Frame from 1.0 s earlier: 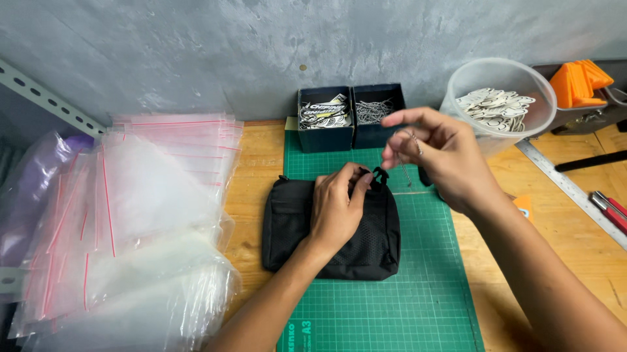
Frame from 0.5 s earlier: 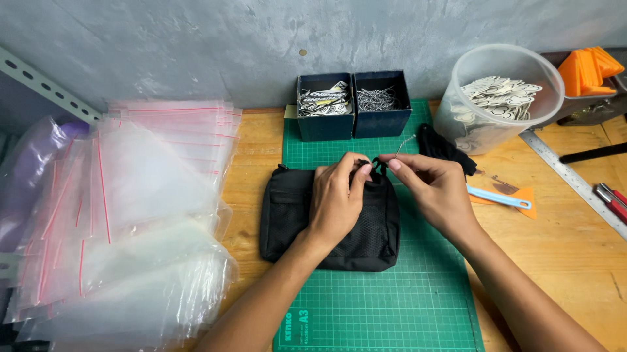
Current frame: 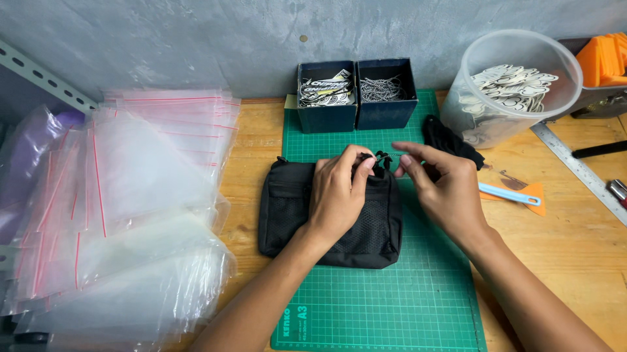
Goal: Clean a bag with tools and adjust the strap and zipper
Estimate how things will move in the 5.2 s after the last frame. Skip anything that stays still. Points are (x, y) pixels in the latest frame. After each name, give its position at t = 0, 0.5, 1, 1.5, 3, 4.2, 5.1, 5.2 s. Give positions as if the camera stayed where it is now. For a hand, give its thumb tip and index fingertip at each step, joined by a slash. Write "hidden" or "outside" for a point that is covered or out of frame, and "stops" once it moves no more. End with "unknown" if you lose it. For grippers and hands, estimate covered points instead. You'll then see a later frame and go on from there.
small metal ball chain: (402, 164) (387, 170) (390, 169) (388, 167) (382, 167) (379, 171) stops
left hand: (372, 161)/(372, 161) (375, 163)/(373, 161) (374, 164)/(375, 163) (374, 162)/(375, 160) (373, 164)/(373, 161) (378, 162)/(377, 160) (372, 173)/(374, 166) (373, 173)/(374, 168)
right hand: (403, 158)/(394, 149) (392, 171)/(388, 164) (391, 171)/(390, 167) (392, 168)/(389, 165) (387, 170)/(384, 165) (381, 173)/(383, 152) (387, 171)/(389, 145) (387, 171)/(389, 145)

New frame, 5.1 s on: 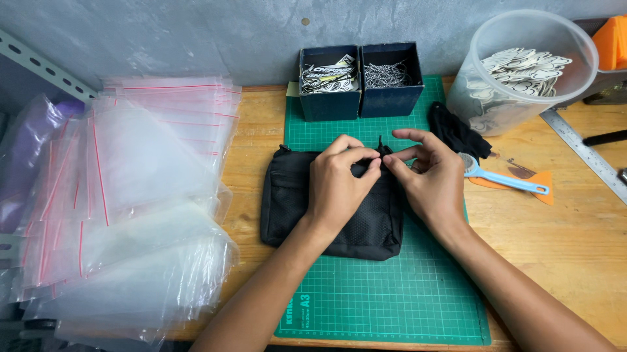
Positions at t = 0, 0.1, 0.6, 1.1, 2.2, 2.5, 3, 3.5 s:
black zippered pouch: (332, 204) (332, 204) (333, 204) (332, 205) (334, 206) (336, 204) (323, 214) (336, 210)
small metal ball chain: (382, 159) (383, 160) (393, 150) (391, 159) (398, 160) (398, 159) (396, 170) (391, 158)
left hand: (376, 161)/(378, 154) (376, 162)/(378, 156) (378, 159)/(375, 158) (383, 157)/(382, 157) (385, 177)/(387, 165) (393, 168)/(375, 165) (379, 186)/(368, 179) (378, 164)/(373, 168)
right hand: (391, 160)/(394, 132) (392, 160)/(394, 133) (397, 156)/(394, 144) (396, 159)/(394, 143) (406, 159)/(404, 153) (404, 157)/(402, 151) stops

